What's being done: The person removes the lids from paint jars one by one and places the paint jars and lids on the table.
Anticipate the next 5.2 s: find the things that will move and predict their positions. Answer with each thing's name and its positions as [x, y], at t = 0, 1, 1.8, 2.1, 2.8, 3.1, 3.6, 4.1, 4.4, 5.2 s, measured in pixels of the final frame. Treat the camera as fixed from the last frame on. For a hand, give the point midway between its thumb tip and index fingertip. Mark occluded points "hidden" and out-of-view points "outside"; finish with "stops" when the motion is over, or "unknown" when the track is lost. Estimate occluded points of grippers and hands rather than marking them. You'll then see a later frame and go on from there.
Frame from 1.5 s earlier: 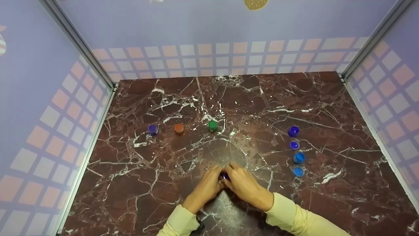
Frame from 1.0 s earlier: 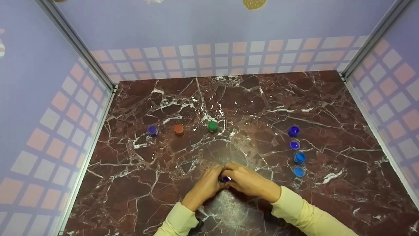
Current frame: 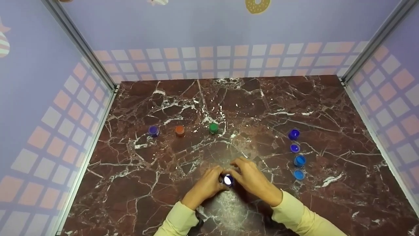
right hand: [227, 165] [222, 178] [223, 177] [231, 163] [223, 175] [222, 178] [223, 180] [228, 168] [234, 160] [223, 175]

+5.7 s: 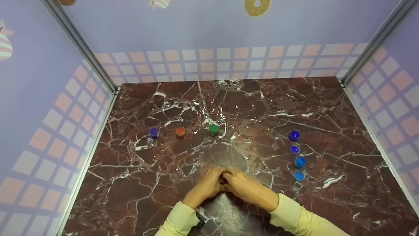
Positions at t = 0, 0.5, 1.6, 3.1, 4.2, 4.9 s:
dark blue paint jar: [223, 180] hidden [224, 180] [225, 182] [229, 180] [232, 177]
dark blue jar lid: [225, 179] hidden [226, 178] [227, 182] [238, 180] [249, 184]
right hand: [222, 180] [223, 182] [225, 174] [224, 182] [234, 176] [245, 181]

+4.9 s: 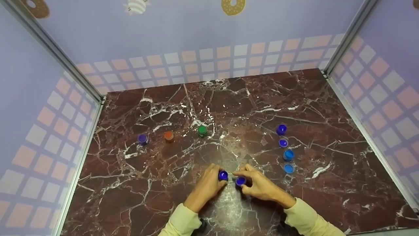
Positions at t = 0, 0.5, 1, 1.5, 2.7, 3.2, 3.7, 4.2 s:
dark blue paint jar: [223, 176] [230, 167] [237, 157] [245, 146] [252, 130] stops
dark blue jar lid: [240, 181] [246, 183] [250, 179] [255, 175] [257, 167] [260, 155] [258, 147] [257, 142]
left hand: [222, 174] [228, 166] [236, 156] [244, 144] [251, 128] stops
right hand: [236, 178] [242, 182] [246, 178] [251, 172] [252, 164] [255, 153] [254, 144] [254, 140]

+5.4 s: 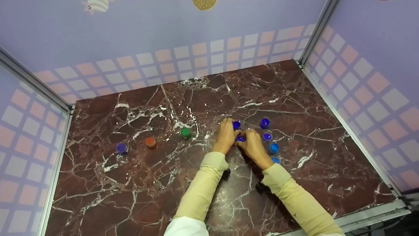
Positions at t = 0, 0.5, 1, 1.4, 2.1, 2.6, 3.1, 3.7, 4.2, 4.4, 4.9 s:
green paint jar: [185, 133] [185, 133] [185, 133] [185, 133] [185, 132] [186, 132] [186, 133] [187, 140] [190, 146] [192, 149] [202, 156]
left hand: [235, 124] [231, 123] [219, 126] [204, 123] [183, 125] [185, 129] [185, 131] [187, 137] [190, 143] [193, 147] [203, 155]
right hand: [236, 137] [235, 138] [236, 139] [236, 138] [236, 138] [236, 137] [236, 137] [236, 137] [236, 137] [234, 139] [221, 153]

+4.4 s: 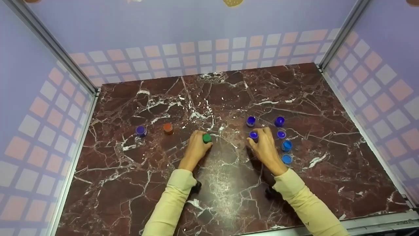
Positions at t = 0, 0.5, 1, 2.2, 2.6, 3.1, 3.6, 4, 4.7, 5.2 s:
green paint jar: [206, 138] [216, 146] [224, 155] [224, 161] [225, 162] [225, 163] [226, 163] [224, 160] [224, 162] [225, 164]
left hand: [207, 136] [216, 145] [224, 155] [224, 161] stops
right hand: [248, 132] [235, 144] [226, 151] [224, 158] [222, 161] [224, 161] [228, 151] [224, 156] [221, 160] [223, 164]

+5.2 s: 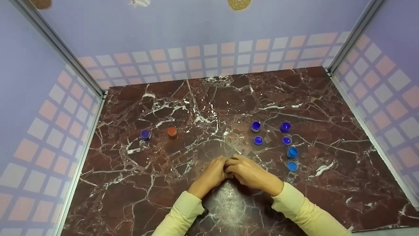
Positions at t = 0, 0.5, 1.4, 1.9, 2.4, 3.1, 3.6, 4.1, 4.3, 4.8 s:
right hand: [226, 170] [232, 156] [227, 165] [227, 170] [232, 155] [227, 164] [226, 170] [227, 167] [232, 156] [233, 157]

